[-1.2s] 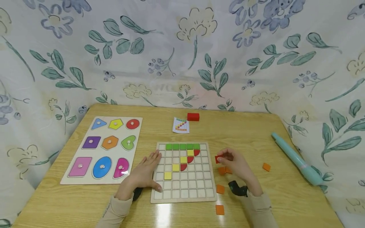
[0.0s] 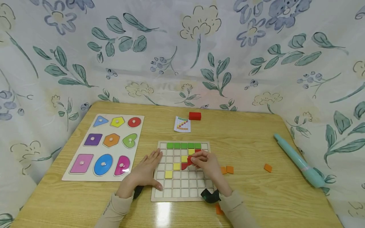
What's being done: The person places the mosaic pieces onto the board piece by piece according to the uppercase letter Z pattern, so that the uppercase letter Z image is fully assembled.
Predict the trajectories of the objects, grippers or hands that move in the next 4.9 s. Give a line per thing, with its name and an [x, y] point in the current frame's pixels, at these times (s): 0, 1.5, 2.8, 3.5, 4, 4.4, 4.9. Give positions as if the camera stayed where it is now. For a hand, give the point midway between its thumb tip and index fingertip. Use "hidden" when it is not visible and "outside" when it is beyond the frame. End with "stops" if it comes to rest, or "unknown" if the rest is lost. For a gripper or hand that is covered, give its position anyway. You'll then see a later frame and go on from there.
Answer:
red quarter-circle mosaic piece: [191, 160] [175, 174] stops
orange square mosaic tile: [219, 210] [219, 210] [219, 210] [219, 207] [220, 201] [228, 189] [211, 180]
right hand: [187, 159] [172, 172] [215, 174] [214, 207] [217, 201] [224, 191] [210, 178]

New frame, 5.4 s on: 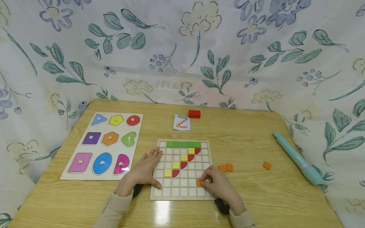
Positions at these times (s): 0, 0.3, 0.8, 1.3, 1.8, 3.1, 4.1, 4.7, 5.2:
orange square mosaic tile: [229, 167] [229, 167] [229, 167] [230, 168] [231, 167] [192, 183] stops
orange square mosaic tile: [222, 168] [222, 168] [222, 168] [222, 168] [222, 168] [222, 168] [222, 169] [218, 174] [218, 174]
right hand: [197, 182] [204, 175] [230, 167] [228, 168] [228, 167] [189, 181] [218, 168] [218, 171] [215, 173]

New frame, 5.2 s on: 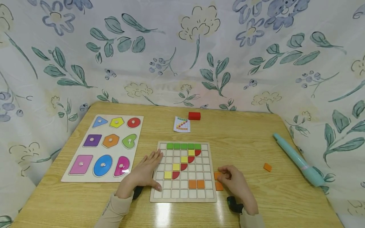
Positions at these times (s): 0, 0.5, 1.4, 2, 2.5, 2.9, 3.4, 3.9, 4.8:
orange square mosaic tile: [218, 175] [220, 175] [188, 181] [184, 185] stops
orange square mosaic tile: [219, 186] [219, 186] [219, 186] [219, 186] [219, 186] [219, 186] [220, 187] [222, 183] [199, 172]
right hand: [215, 174] [216, 176] [185, 179] [182, 181] [202, 174] [215, 177] [215, 185] [216, 183] [195, 172]

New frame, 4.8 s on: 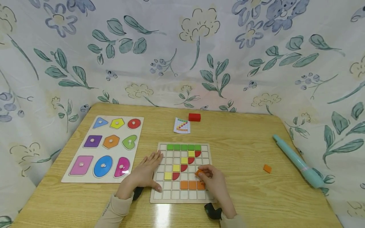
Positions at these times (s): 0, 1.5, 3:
orange square mosaic tile: [200, 173] [176, 183] [176, 183]
orange square mosaic tile: [267, 168] [267, 168] [217, 156]
right hand: [195, 173] [243, 159] [217, 155]

